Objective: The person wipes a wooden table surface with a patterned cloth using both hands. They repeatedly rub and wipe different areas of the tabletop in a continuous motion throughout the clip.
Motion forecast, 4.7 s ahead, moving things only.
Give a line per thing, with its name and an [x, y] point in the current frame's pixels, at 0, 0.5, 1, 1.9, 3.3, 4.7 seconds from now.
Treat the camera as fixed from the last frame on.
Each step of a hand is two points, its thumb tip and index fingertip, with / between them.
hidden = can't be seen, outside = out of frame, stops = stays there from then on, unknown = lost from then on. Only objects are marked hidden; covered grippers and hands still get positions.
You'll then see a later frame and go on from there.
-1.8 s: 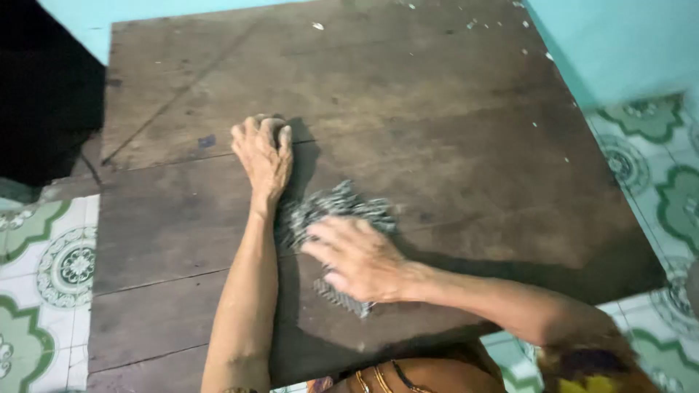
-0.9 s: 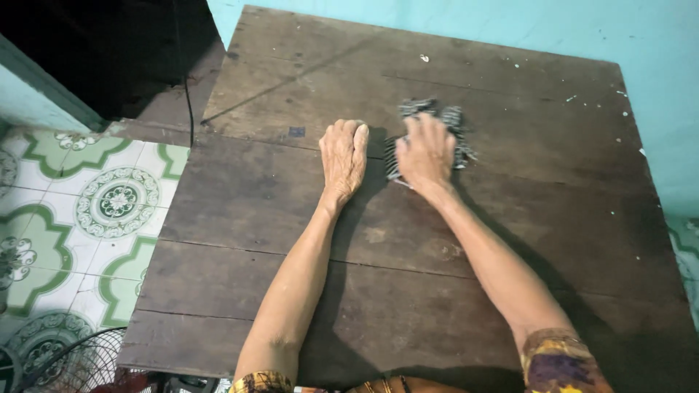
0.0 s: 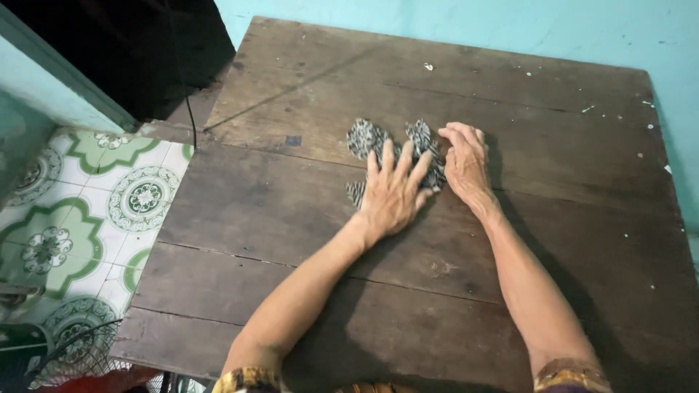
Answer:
black-and-white patterned cloth: [393, 160] [314, 88] [274, 111] [347, 186] [219, 284] [263, 101]
left hand: [428, 192]/[427, 153] [346, 104]/[339, 79] [313, 128]/[303, 105] [364, 224]/[373, 197] [250, 323]/[251, 286] [302, 102]/[290, 83]

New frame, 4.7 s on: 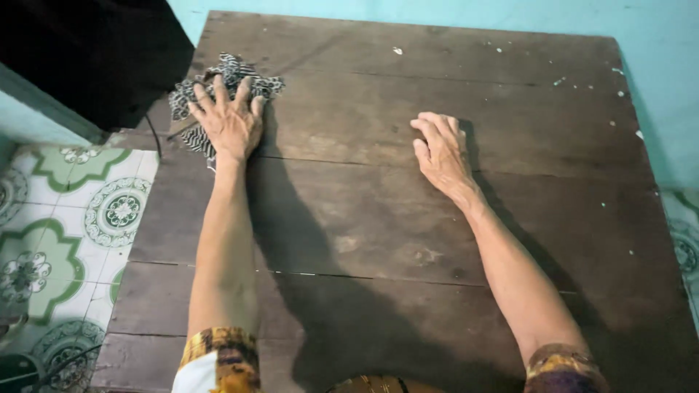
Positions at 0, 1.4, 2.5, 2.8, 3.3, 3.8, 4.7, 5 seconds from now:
black-and-white patterned cloth: [222, 104] [429, 161] [424, 198] [381, 151] [535, 120] [418, 139] [358, 99] [510, 115]
left hand: [263, 101]/[249, 82] [344, 151]/[347, 149] [339, 148]/[330, 130] [319, 143]/[325, 128] [329, 147]/[332, 141] [327, 141]/[325, 126] [282, 141]/[268, 125] [288, 146]/[284, 134]
right hand: [417, 141]/[411, 125] [410, 165]/[411, 159] [379, 213]/[390, 194] [338, 160]/[346, 150] [515, 99]/[522, 100] [377, 157]/[391, 136] [323, 108]/[335, 94] [478, 103]/[491, 97]

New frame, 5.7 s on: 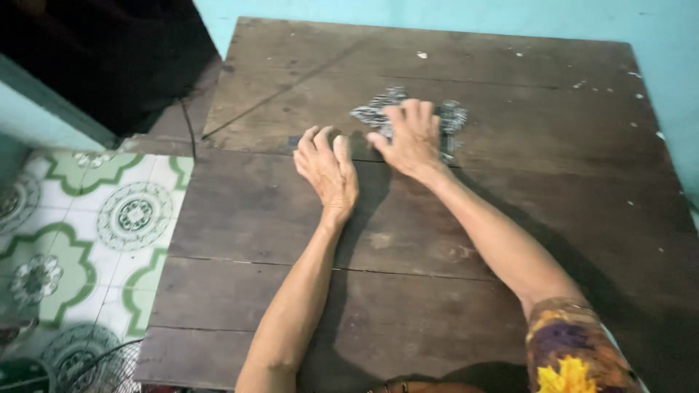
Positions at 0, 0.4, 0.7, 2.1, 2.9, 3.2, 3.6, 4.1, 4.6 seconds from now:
black-and-white patterned cloth: [411, 120] [300, 87] [324, 108] [441, 180] [638, 157] [610, 124] [432, 104] [438, 166] [673, 234]
left hand: [342, 138]/[332, 128] [329, 136]/[300, 117] [328, 139]/[307, 121] [350, 142]/[345, 138] [365, 150]/[361, 141] [367, 151]/[363, 144] [362, 145]/[360, 134] [352, 137]/[349, 129] [370, 158]/[360, 146]
right hand: [373, 140]/[386, 114] [266, 113]/[272, 85] [294, 135]/[300, 113] [397, 206]/[406, 177] [600, 139]/[626, 131] [569, 101]/[596, 101] [393, 109]/[408, 95] [400, 192]/[405, 163] [629, 224]/[662, 212]

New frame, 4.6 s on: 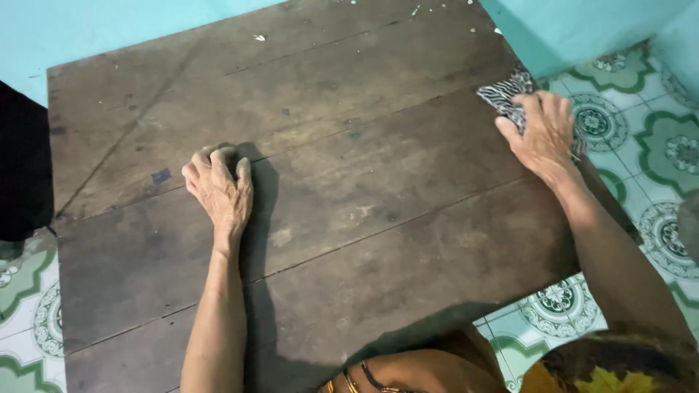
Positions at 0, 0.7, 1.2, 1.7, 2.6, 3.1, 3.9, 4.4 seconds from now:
black-and-white patterned cloth: [530, 115] [370, 203] [210, 143] [179, 138] [524, 109] [359, 215] [538, 141] [473, 53]
left hand: [250, 163]/[234, 156] [258, 194]/[242, 165] [205, 181]/[178, 159] [179, 193]/[149, 176] [215, 186]/[206, 181] [217, 196]/[209, 188] [218, 201]/[210, 188] [232, 207]/[220, 193]
right hand: [497, 122]/[515, 100] [348, 247]/[336, 212] [189, 188]/[176, 161] [157, 170]/[145, 144] [491, 112]/[508, 91] [330, 268]/[318, 226] [511, 156]/[522, 126] [441, 56]/[457, 37]

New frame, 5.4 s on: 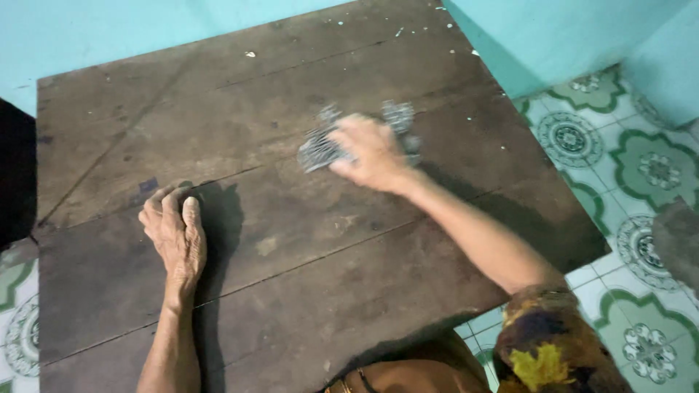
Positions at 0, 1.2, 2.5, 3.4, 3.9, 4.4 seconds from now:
black-and-white patterned cloth: [358, 139] [424, 111] [145, 151] [250, 218] [185, 220] [100, 168]
left hand: [198, 200]/[190, 189] [216, 204]/[191, 192] [155, 201]/[120, 193] [261, 236]/[263, 221] [218, 229]/[196, 205] [140, 163]/[115, 148]
right hand: [330, 162]/[329, 131] [422, 122]/[425, 103] [125, 182]/[109, 158] [284, 184]/[268, 183] [303, 177]/[290, 173] [300, 173]/[288, 170]

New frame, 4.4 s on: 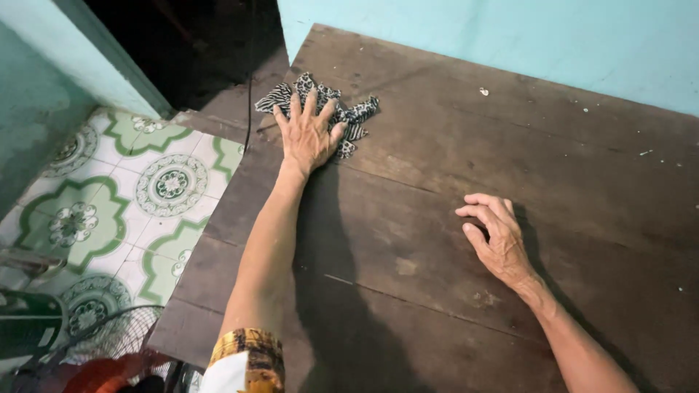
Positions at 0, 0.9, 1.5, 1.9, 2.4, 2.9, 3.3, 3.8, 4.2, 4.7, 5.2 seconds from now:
black-and-white patterned cloth: [315, 112] [299, 151] [247, 246] [248, 293] [390, 228] [407, 209] [421, 219] [417, 223] [396, 194] [345, 124] [367, 106]
left hand: [341, 126]/[333, 104] [317, 169]/[312, 143] [271, 267]/[263, 235] [276, 314]/[264, 281] [402, 255]/[410, 218] [404, 219]/[426, 206] [416, 223]/[420, 196] [423, 229]/[417, 182] [371, 188]/[362, 162] [356, 177]/[327, 154] [354, 179]/[331, 156]
right hand: [466, 222]/[458, 212] [463, 221]/[457, 210] [467, 219]/[461, 210] [466, 219]/[461, 210] [465, 221]/[461, 210] [446, 239]/[457, 199] [421, 228]/[420, 194] [416, 218]/[421, 185] [358, 217]/[358, 196] [317, 134]/[318, 98] [341, 103]/[353, 89]

